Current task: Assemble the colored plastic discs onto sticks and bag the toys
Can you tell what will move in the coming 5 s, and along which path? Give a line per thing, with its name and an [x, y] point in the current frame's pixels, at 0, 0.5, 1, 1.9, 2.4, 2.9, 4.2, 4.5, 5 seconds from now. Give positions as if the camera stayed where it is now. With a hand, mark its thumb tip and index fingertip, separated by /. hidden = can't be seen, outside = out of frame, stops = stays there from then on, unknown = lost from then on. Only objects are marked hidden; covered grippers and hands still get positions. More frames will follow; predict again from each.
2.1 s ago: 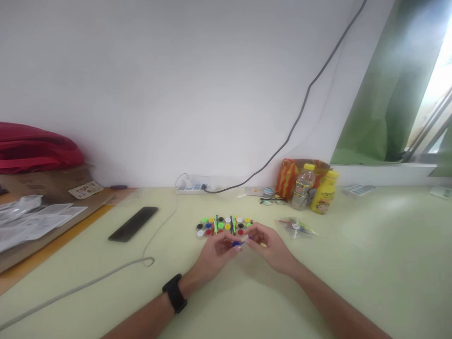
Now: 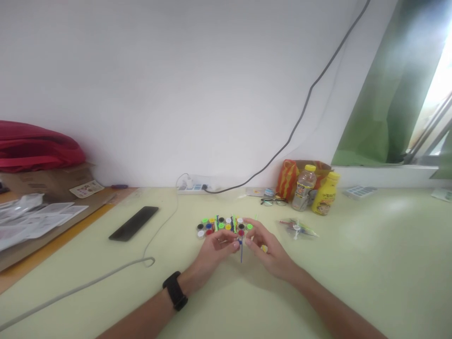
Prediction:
red plastic disc: [241, 233] [241, 233] [241, 233] [241, 233] [241, 233] [241, 233] [243, 252] [241, 255] [239, 251]
red plastic stick: hidden hidden hidden hidden hidden hidden [258, 243] [255, 239] [264, 228]
small yellow screwdriver: [263, 248] [255, 233] [263, 248] [260, 237] [258, 231] hidden hidden hidden [261, 239]
left hand: [239, 244]/[238, 239] [239, 244]/[238, 239] [240, 245]/[238, 240] [240, 246]/[239, 241] [239, 243]/[237, 240] [242, 247]/[239, 243] [242, 256]/[249, 257] [241, 259]/[243, 261] [242, 255]/[243, 256]
right hand: [247, 242]/[243, 221] [247, 240]/[254, 250] [248, 240]/[246, 221] [244, 244]/[244, 240] [259, 232]/[270, 260] [240, 251]/[240, 246] [263, 238]/[260, 243] [262, 236]/[260, 239] [259, 225]/[261, 232]

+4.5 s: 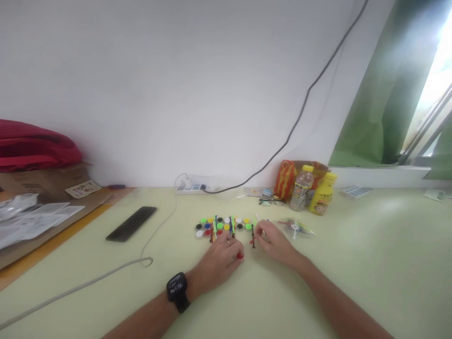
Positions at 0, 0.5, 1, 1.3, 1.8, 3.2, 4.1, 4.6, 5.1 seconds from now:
red plastic disc: [240, 255] [238, 251] [237, 244] [232, 242] [236, 243] [240, 249] [241, 245] [241, 245] [238, 242]
red plastic stick: [254, 239] [262, 228] [246, 227] [241, 241] [241, 243] [245, 251] [243, 246] [244, 248] [241, 243]
small yellow screwdriver: hidden [260, 238] [260, 242] [260, 244] [260, 248] hidden hidden [261, 249] [260, 249]
left hand: [240, 258]/[241, 261] [241, 255]/[242, 256] [241, 250]/[241, 245] [241, 246]/[243, 238] [240, 245]/[243, 239] [243, 251]/[244, 249] [240, 246]/[239, 242] [242, 250]/[241, 241] [239, 242]/[237, 241]
right hand: [260, 236]/[259, 239] [257, 225]/[259, 232] [251, 230]/[254, 236] [246, 239]/[241, 239] [244, 243]/[240, 243] [247, 239]/[243, 232] [251, 234]/[261, 250] [242, 242]/[244, 242] [248, 238]/[256, 258]

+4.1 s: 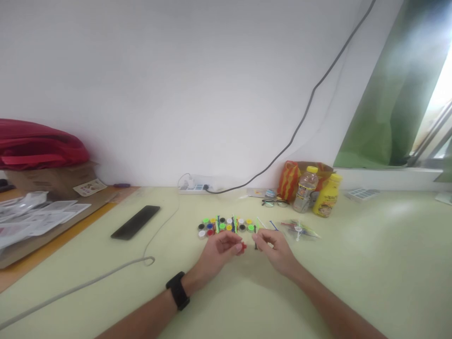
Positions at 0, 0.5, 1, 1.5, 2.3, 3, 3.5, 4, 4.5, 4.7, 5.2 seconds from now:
right hand: [254, 235]/[264, 251] [245, 243]/[246, 243] [250, 240]/[258, 260] [244, 245]/[244, 245] [247, 245]/[246, 240] [248, 240]/[256, 246] [248, 241]/[246, 229] [254, 232]/[260, 263] [245, 245]/[244, 237] [250, 238]/[248, 251] [246, 245]/[249, 245]

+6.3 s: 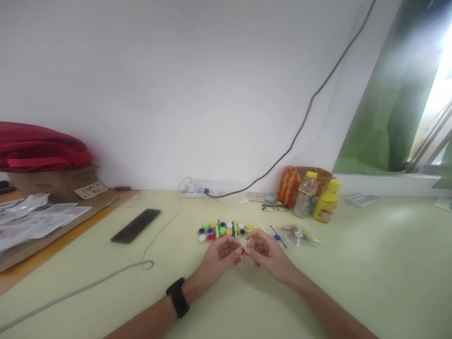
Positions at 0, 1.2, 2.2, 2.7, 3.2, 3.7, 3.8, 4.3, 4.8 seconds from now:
right hand: [247, 250]/[246, 243] [249, 243]/[261, 260] [258, 231]/[255, 249] [247, 246]/[249, 244] [255, 236]/[250, 249] [245, 251]/[247, 252] [245, 252]/[245, 248] [252, 242]/[255, 258] [247, 245]/[247, 236]

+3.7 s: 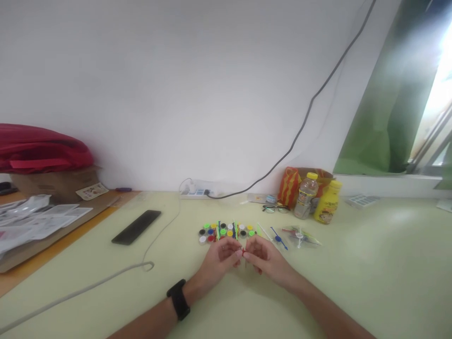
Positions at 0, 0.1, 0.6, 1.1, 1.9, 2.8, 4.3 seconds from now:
right hand: [246, 253]/[248, 253] [245, 253]/[246, 249] [253, 243]/[256, 259] [248, 247]/[247, 238] [250, 243]/[258, 254] [255, 241]/[267, 267] [252, 241]/[259, 271]

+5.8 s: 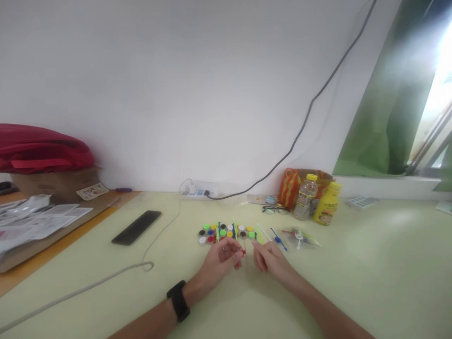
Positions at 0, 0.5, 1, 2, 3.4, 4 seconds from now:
right hand: [251, 241]/[261, 270] [245, 252]/[247, 250] [251, 238]/[264, 265] [252, 239]/[267, 268] [249, 246]/[261, 260] [251, 240]/[265, 266]

